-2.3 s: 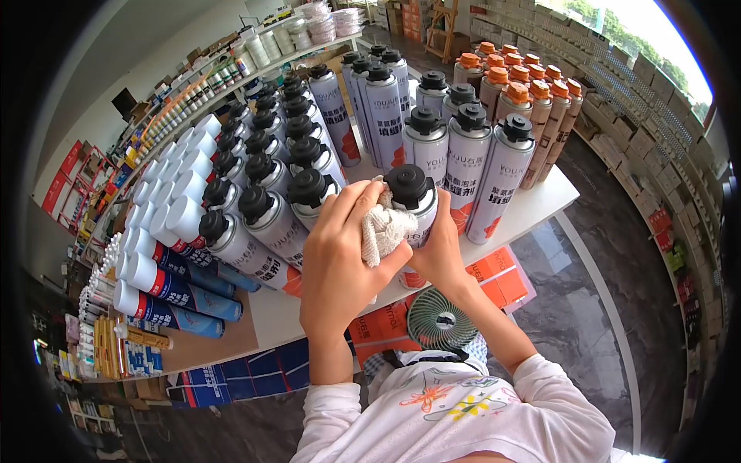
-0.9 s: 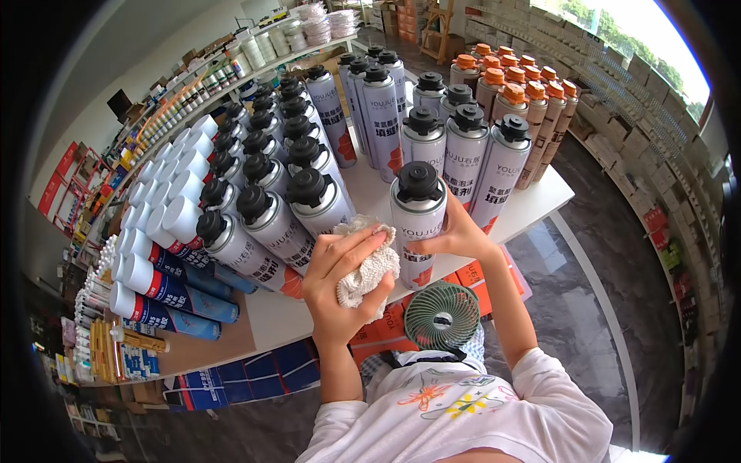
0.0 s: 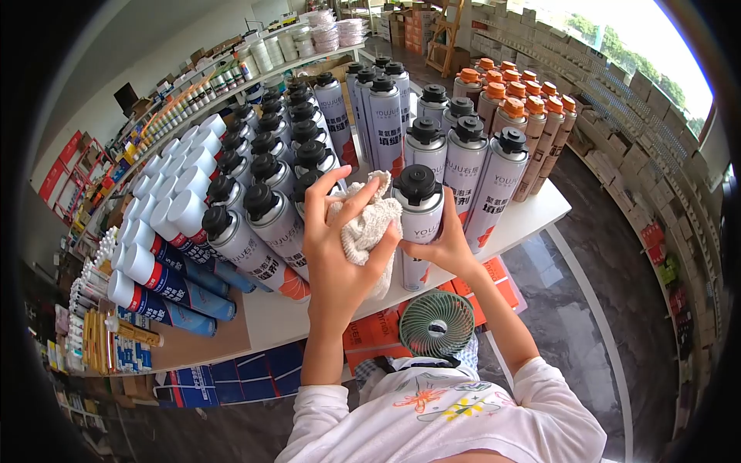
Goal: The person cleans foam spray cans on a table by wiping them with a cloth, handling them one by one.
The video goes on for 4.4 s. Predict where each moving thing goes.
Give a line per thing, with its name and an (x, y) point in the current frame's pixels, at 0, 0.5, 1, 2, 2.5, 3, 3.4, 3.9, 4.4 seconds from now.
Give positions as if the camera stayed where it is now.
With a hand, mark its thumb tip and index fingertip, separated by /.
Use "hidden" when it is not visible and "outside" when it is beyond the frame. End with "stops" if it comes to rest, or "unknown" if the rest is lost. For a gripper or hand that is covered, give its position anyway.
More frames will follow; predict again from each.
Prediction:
off-white wiping cloth: (368, 226) (389, 225) (391, 233) (403, 241) (391, 237) (409, 229) (409, 240) (408, 237) (402, 226)
left hand: (385, 226)/(377, 183) (399, 232)/(393, 190) (406, 230)/(395, 184) (412, 238)/(402, 197) (406, 215)/(391, 176) (426, 218)/(405, 186) (431, 216)/(405, 185) (428, 212)/(409, 180) (418, 216)/(412, 178)
right hand: (400, 247)/(421, 185) (394, 247)/(417, 188) (391, 249)/(417, 189) (393, 243)/(425, 189) (421, 248)/(396, 181) (405, 249)/(415, 187) (406, 244)/(418, 186) (403, 244)/(419, 188) (398, 245)/(418, 188)

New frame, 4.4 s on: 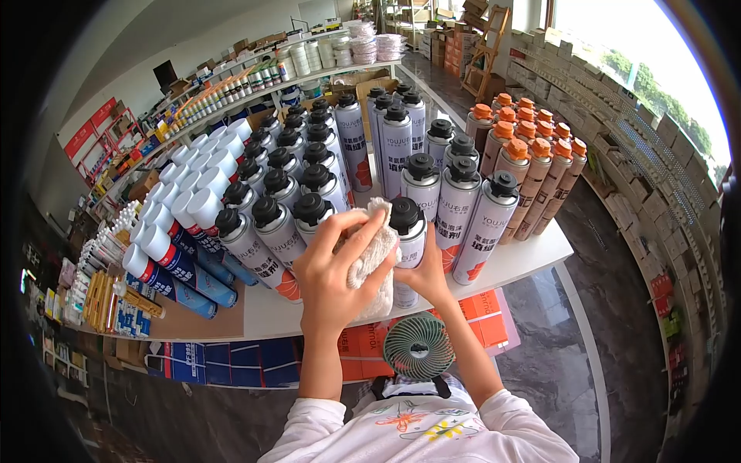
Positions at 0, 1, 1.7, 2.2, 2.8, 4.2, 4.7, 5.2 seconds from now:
off-white wiping cloth: (373, 255) (375, 257) (385, 257) (377, 261) (384, 253) (389, 282) (402, 286) (386, 263)
left hand: (391, 248)/(386, 215) (403, 235)/(413, 206) (399, 238)/(397, 216) (404, 237)/(400, 205) (397, 255)/(407, 229) (406, 302)/(419, 288) (419, 302)/(427, 295) (408, 288)/(417, 280)
right hand: (383, 268)/(409, 219) (384, 264)/(411, 225) (381, 265)/(411, 217) (382, 265)/(410, 219) (380, 262)/(411, 218) (383, 209)/(385, 212) (383, 203)/(386, 205) (393, 191)/(400, 196)

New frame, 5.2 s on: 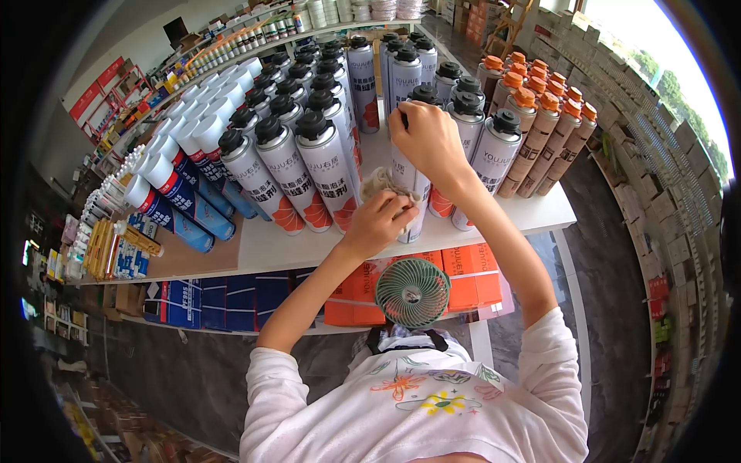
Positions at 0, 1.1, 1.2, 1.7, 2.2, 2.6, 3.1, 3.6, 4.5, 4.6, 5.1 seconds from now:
white foam spray can with black cap: (410, 181) (417, 186) (421, 180) (424, 178) (421, 173) (414, 168) (411, 171) (398, 173) (405, 168) (406, 165) (410, 162)
off-white wiping cloth: (383, 190) (391, 178) (399, 183) (397, 172) (392, 189) (389, 175) (384, 167) (378, 217) (380, 169) (381, 174) (389, 162)
left hand: (404, 218)/(413, 210) (413, 168)/(398, 139) (415, 185)/(402, 159) (416, 184)/(413, 167) (413, 198)/(410, 183) (419, 200)/(424, 182) (414, 196)/(414, 174) (395, 227)/(393, 212) (406, 186)/(401, 171) (410, 192)/(405, 179) (412, 174)/(409, 159)
right hand: (395, 113)/(402, 122) (403, 133)/(407, 118) (404, 133)/(415, 116) (405, 130)/(420, 114) (404, 128)/(420, 115) (395, 127)/(422, 126) (387, 129)/(425, 133) (395, 133)/(415, 117) (395, 128)/(396, 116) (398, 128)/(401, 115) (389, 128)/(402, 114)

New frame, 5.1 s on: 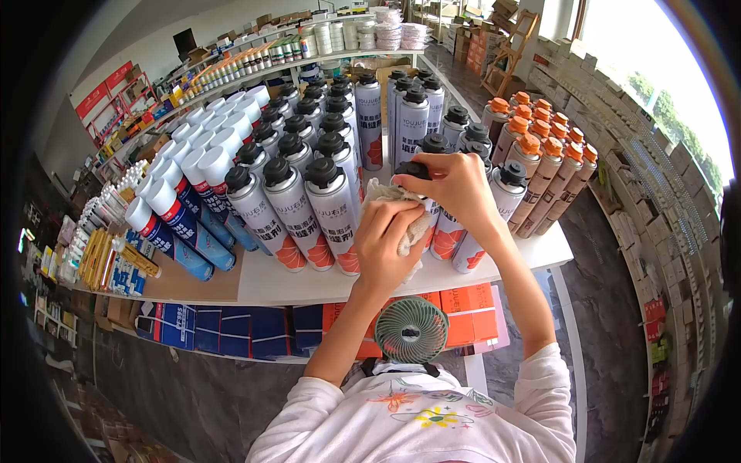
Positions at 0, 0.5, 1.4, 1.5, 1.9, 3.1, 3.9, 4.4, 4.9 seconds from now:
off-white wiping cloth: (398, 215) (388, 229) (391, 253) (391, 258) (400, 277) (398, 240) (408, 213) (396, 241) (378, 266)
left hand: (420, 227)/(419, 214) (411, 233)/(412, 219) (407, 251)/(406, 239) (405, 256)/(405, 244) (414, 269)/(413, 258) (420, 250)/(422, 238) (431, 227)/(433, 211) (419, 254)/(422, 241) (390, 285)/(393, 273)
right hand: (400, 181)/(413, 165) (398, 178)/(414, 172) (400, 176)/(417, 169) (408, 180)/(416, 165) (408, 184)/(394, 156) (399, 181)/(413, 165) (399, 177)/(423, 171) stops

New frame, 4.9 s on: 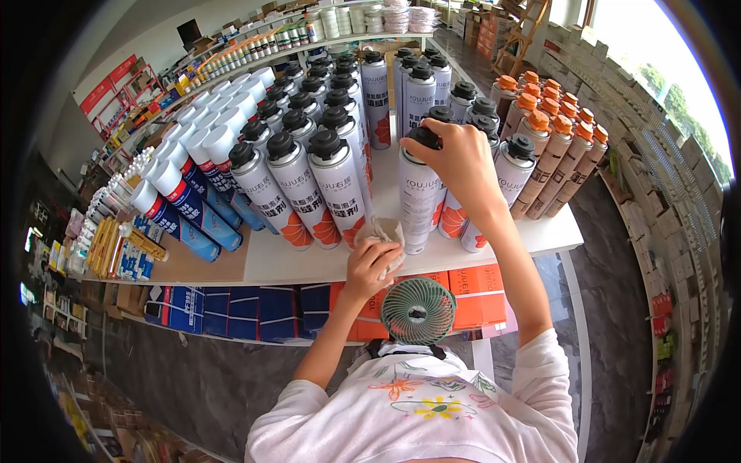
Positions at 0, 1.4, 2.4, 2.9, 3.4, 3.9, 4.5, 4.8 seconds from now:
white foam spray can with black cap: (419, 194) (419, 194) (419, 194) (419, 194) (419, 194) (413, 199) (402, 196) (399, 192)
off-white wiping cloth: (383, 241) (351, 282) (331, 276) (324, 260) stops
left hand: (396, 261)/(398, 249) (351, 276)/(321, 270) (331, 288)/(318, 272) (335, 291)/(334, 258) (394, 196)/(393, 160) (413, 168)/(425, 140) (413, 150)/(399, 125) (407, 178)/(396, 123)
right hand: (405, 146)/(427, 143) (373, 305)/(388, 245) (357, 293)/(358, 263) (396, 284)/(397, 271) (420, 264)/(421, 254) (414, 265)/(415, 253) (404, 256)/(405, 242) (398, 257)/(404, 242)

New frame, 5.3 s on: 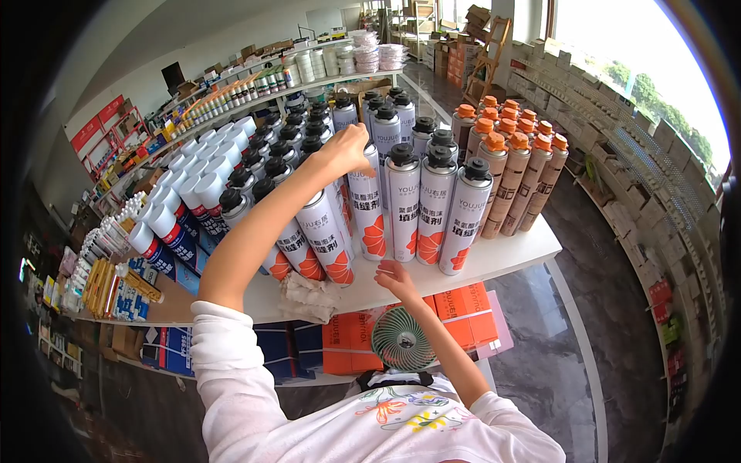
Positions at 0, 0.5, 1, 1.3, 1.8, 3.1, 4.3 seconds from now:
white foam spray can with black cap: (367, 201) (358, 172) (355, 158) (352, 154) hidden (348, 154) (348, 154)
white foam spray can with black cap: (403, 205) (403, 205) (403, 205) (403, 205) (403, 205) (391, 220) (385, 231)
left hand: (370, 177)/(354, 144) (359, 150)/(348, 120) (354, 139)/(342, 111) (353, 139)/(343, 106) (398, 130)/(394, 114) (402, 267)/(387, 243) (360, 285)/(354, 262)
right hand: (376, 275)/(380, 262) (374, 287)/(376, 272) (372, 293)/(374, 278) (373, 293)/(375, 279) (381, 287)/(380, 278) (417, 294)/(411, 296) (397, 305)/(392, 307)

